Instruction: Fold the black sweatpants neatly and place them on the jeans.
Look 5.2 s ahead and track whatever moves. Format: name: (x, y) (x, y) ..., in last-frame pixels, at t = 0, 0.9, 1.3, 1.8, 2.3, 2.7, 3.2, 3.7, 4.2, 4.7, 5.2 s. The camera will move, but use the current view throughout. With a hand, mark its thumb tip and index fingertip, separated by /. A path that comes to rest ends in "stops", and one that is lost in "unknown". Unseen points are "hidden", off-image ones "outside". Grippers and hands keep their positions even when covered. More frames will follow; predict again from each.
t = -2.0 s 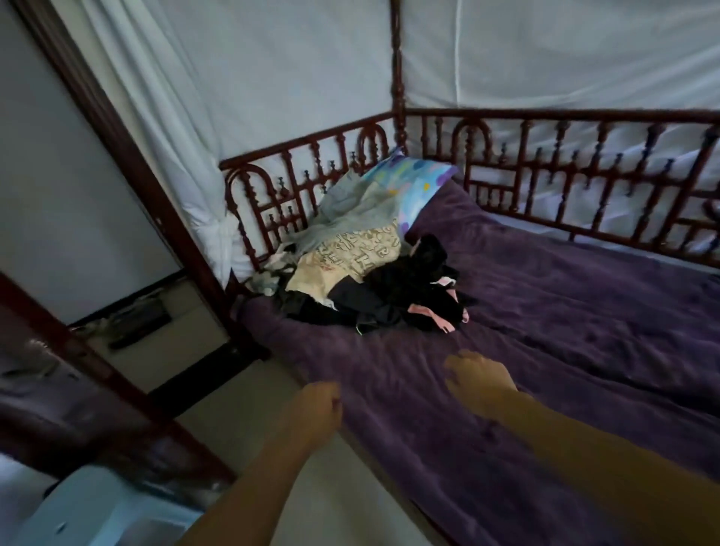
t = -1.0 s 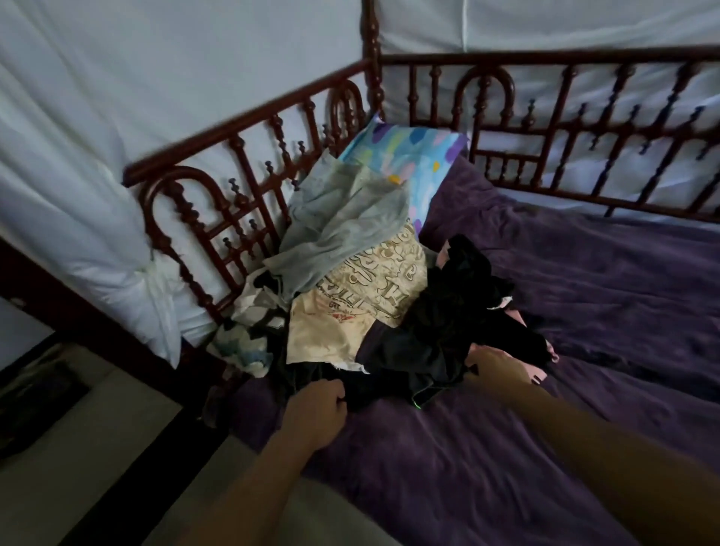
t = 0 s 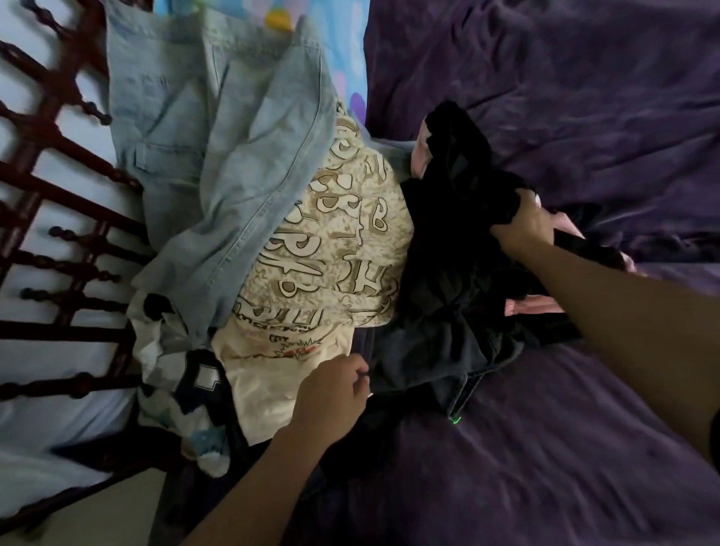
black sweatpants with pink stripes: (489, 214) outside hidden hidden outside outside outside outside outside outside outside
left hand: (367, 370)/(367, 364) (568, 532)/(608, 402) unknown

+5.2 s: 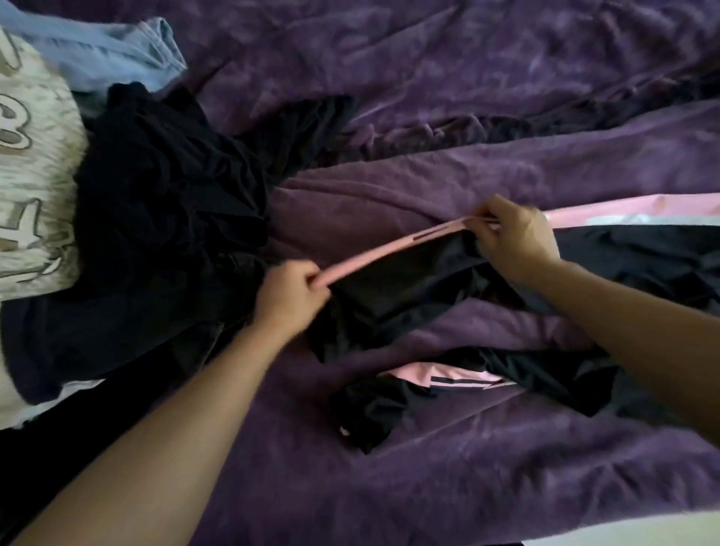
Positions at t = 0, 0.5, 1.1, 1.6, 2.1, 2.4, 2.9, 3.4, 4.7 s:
black sweatpants with pink stripes: (562, 293) (568, 277) (696, 335) (633, 345) (618, 340) (629, 352) (594, 330) (639, 386) (636, 336)
left hand: (322, 287)/(320, 284) (381, 303)/(365, 303) (325, 432)/(333, 399) (372, 442)/(371, 417) (380, 472)/(352, 426) (340, 428)/(339, 442) (342, 406)/(297, 386) (244, 404)/(220, 387) (610, 473)/(609, 448)
right hand: (470, 218)/(481, 217) (475, 296)/(477, 280) (532, 426)/(531, 405) (544, 405)/(527, 382) (513, 400)/(512, 364) (519, 369)/(514, 351) (503, 443)/(497, 408) (494, 481)/(481, 464) outside

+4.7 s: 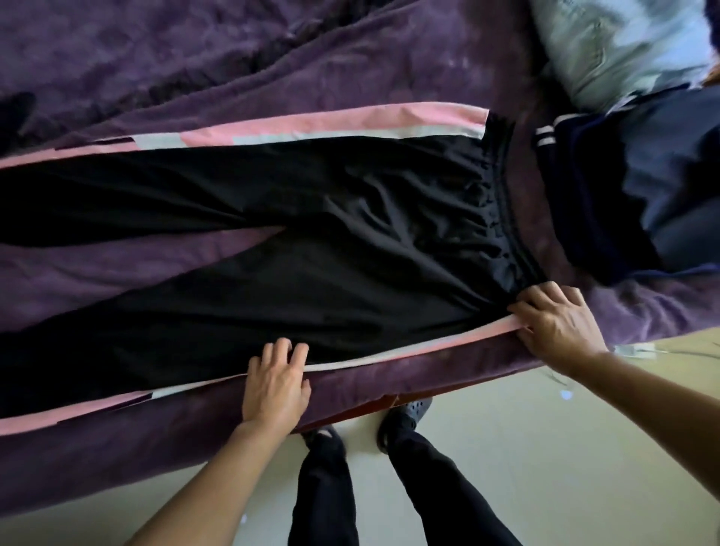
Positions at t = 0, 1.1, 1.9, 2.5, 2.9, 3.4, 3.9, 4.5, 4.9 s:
black sweatpants with pink stripes: (292, 248) (299, 185) (214, 180) (129, 182) (137, 188) (126, 166) (275, 173) (298, 171) (253, 162)
left hand: (300, 386)/(299, 362) (255, 132)/(244, 134) (99, 374)/(88, 349) outside outside outside (228, 199)/(223, 172) (267, 215)/(244, 185) (251, 212)/(245, 196)
right hand: (527, 328)/(523, 316) (473, 126)/(493, 121) (206, 203)/(198, 181) (186, 156)/(191, 125) (149, 170)/(159, 139) (129, 198)/(147, 164) (288, 226)/(300, 206) (458, 154)/(491, 162) (348, 121)/(373, 58)

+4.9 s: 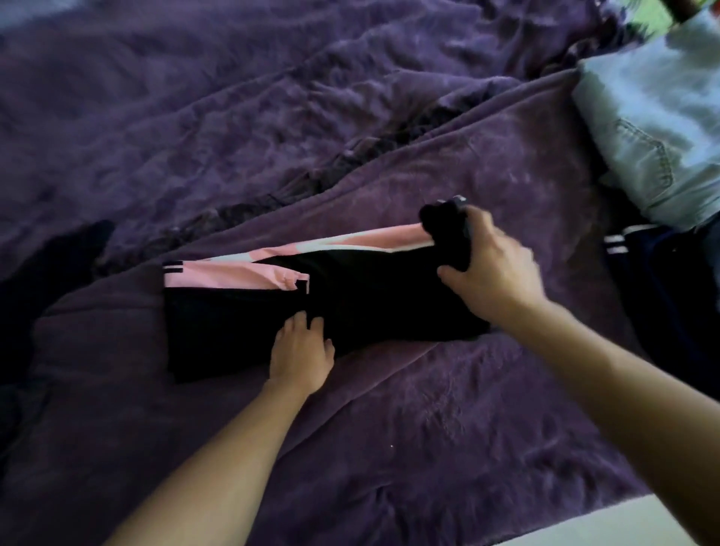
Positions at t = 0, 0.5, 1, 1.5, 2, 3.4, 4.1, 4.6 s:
black sweatpants with pink stripes: (338, 298) (283, 309) (297, 302) (149, 321) (150, 338) outside outside outside
left hand: (329, 337)/(319, 317) (285, 347)/(290, 324) (315, 347)/(328, 316) (99, 378)/(108, 367) (154, 312)/(137, 286) outside outside (703, 98)/(696, 80)
right hand: (442, 269)/(464, 211) (324, 297)/(333, 274) (413, 270)/(425, 265) (179, 310)/(196, 278) (228, 280)/(229, 251) outside outside outside

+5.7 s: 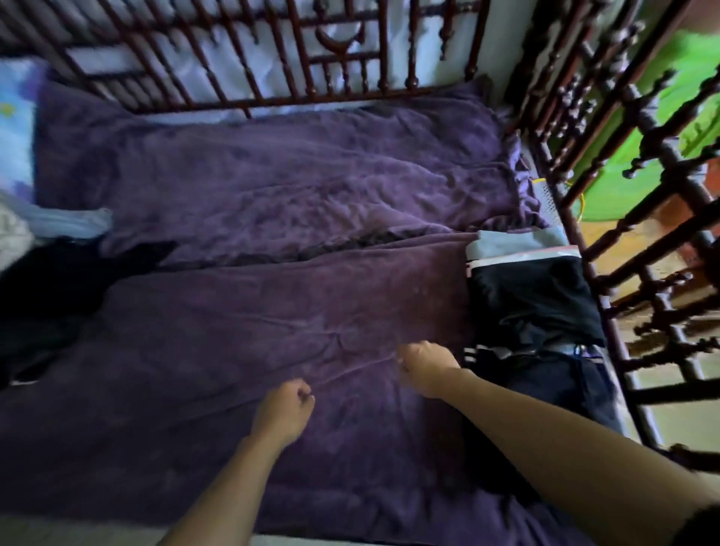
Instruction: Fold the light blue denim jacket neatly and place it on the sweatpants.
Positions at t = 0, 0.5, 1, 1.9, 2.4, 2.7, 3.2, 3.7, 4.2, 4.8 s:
left hand: (310, 398)/(309, 396) outside outside outside outside outside outside outside outside outside
right hand: (402, 363)/(400, 361) (93, 433)/(109, 424) outside outside outside outside outside outside outside outside

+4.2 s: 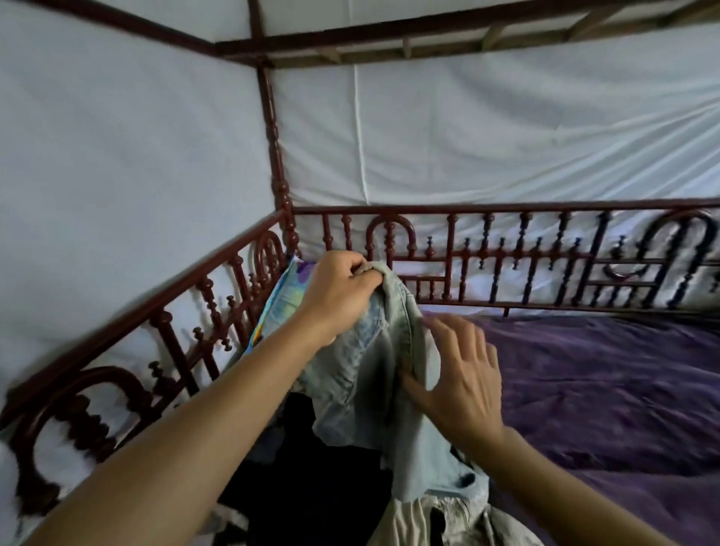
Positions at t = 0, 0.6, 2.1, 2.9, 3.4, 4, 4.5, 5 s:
light blue denim jacket: (382, 377) (392, 364) (408, 414) outside outside outside outside outside
left hand: (373, 275)/(359, 290) (319, 201)/(310, 210) (383, 316)/(371, 261) (680, 341)/(678, 340) outside outside outside outside
right hand: (403, 377)/(422, 322) (432, 290)/(457, 224) (568, 303)/(602, 303) outside outside outside outside outside

